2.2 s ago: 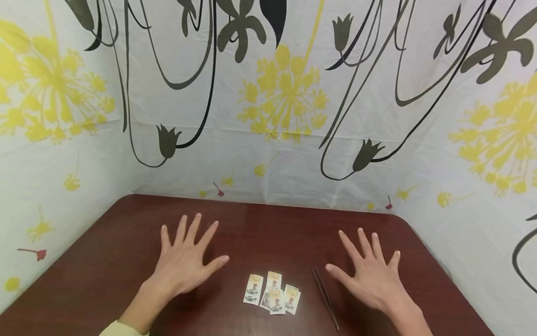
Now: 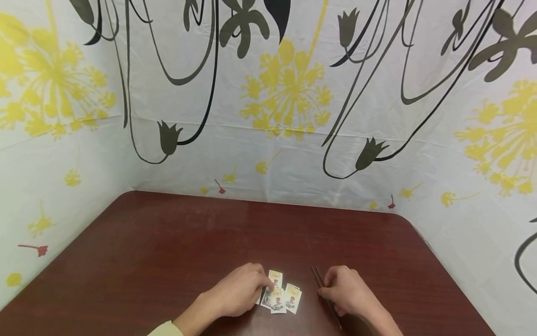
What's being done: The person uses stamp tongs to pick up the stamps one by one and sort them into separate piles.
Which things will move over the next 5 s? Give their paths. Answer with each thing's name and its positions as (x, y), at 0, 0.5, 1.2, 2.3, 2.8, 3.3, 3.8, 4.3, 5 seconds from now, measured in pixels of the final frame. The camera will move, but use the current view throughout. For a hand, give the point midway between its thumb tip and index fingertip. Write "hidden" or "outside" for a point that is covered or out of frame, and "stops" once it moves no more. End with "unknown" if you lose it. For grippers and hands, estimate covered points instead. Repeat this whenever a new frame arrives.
metal stamp tongs: (326, 296) (323, 296) (306, 308) (311, 323) (308, 325) (307, 324) stops
right hand: (327, 291) (322, 289) (306, 305) (316, 328) (315, 330) (312, 329) stops

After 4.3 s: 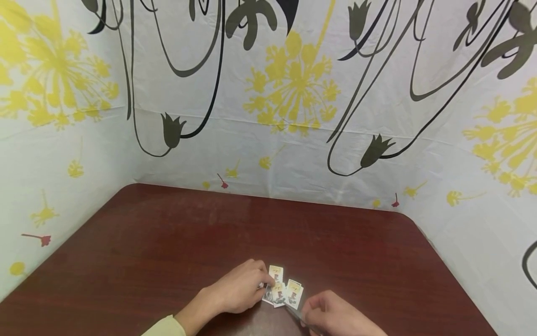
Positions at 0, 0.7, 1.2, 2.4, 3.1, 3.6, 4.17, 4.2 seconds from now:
metal stamp tongs: (305, 322) (306, 321) (309, 321) (316, 300) (303, 283) (292, 272) (284, 259) (284, 258)
white and yellow postage stamp: (279, 294) (280, 293) (283, 291) (288, 262) (278, 248) (267, 240) (262, 232) (262, 231)
left hand: (275, 290) (274, 288) (275, 288) (275, 298) stops
right hand: (312, 325) (312, 324) (314, 323) (310, 296) (298, 279) (287, 267) (281, 255) (281, 255)

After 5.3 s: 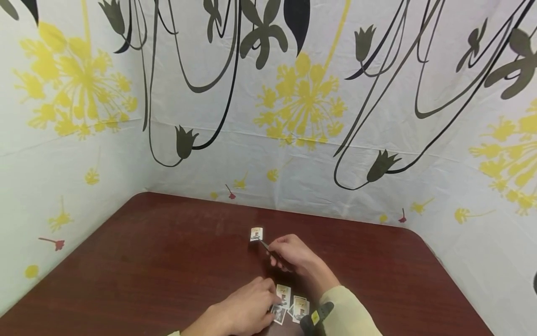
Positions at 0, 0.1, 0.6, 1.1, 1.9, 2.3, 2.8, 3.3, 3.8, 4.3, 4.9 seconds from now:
metal stamp tongs: (274, 255) (274, 255) (272, 252) (270, 252) (268, 252) (267, 252) (268, 252) (275, 252) (283, 259) (292, 274) (305, 289)
right hand: (272, 254) (272, 253) (270, 251) (268, 250) (267, 250) (267, 251) (267, 251) (273, 251) (282, 258) (291, 273) (306, 291)

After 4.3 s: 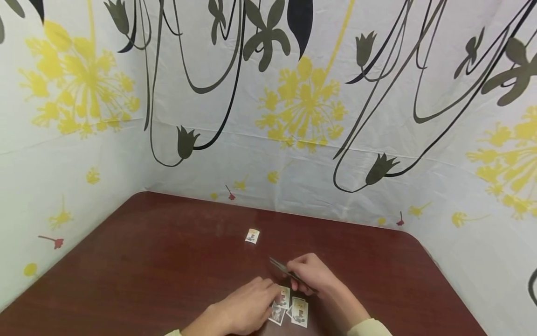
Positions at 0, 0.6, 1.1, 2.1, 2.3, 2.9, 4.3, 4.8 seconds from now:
metal stamp tongs: (291, 274) (305, 290) (310, 303) (316, 316) (316, 317) (312, 315) (310, 322) (307, 325)
right hand: (290, 274) (305, 292) (315, 308) (320, 319) (318, 320) (314, 319) (314, 324) (312, 324)

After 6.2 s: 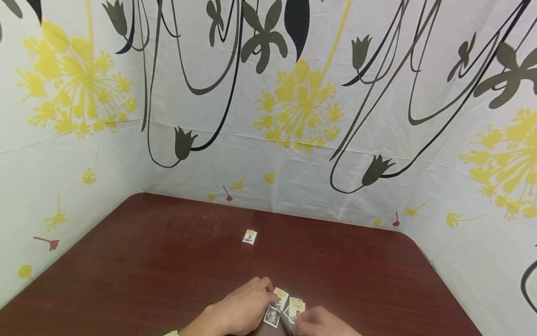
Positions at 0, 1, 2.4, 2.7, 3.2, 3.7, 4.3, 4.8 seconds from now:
white and yellow postage stamp: (280, 299) (278, 304) (274, 309) (274, 310) (274, 308) (277, 305) (279, 298) (280, 292)
left hand: (275, 310) (276, 310) (275, 313) (274, 312) (273, 306) (273, 296) (258, 291) (262, 294)
right hand: (303, 335) (301, 334) (301, 335) (301, 333) (301, 330) (304, 332) (303, 326) (304, 322)

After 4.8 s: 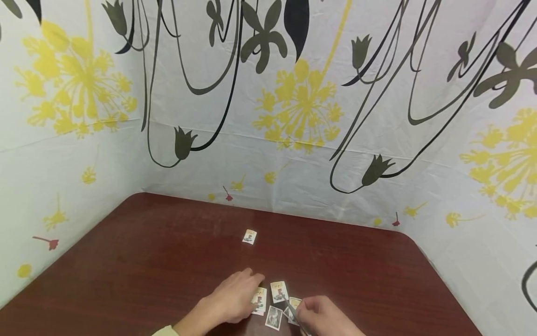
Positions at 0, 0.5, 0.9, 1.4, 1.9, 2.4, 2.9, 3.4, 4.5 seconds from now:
metal stamp tongs: (300, 322) (299, 320) (299, 312) (297, 308) (292, 299) (289, 292) (285, 281) (279, 272) (271, 262)
white and yellow postage stamp: (279, 292) (278, 288) (279, 281) (277, 273) (272, 265) (272, 258) (269, 250) (266, 243) (260, 238)
left hand: (261, 294) (264, 298) (264, 301) (262, 305) stops
right hand: (304, 323) (300, 317) (299, 311) (298, 303) (290, 293) (287, 284) (284, 276) (279, 267) (271, 257)

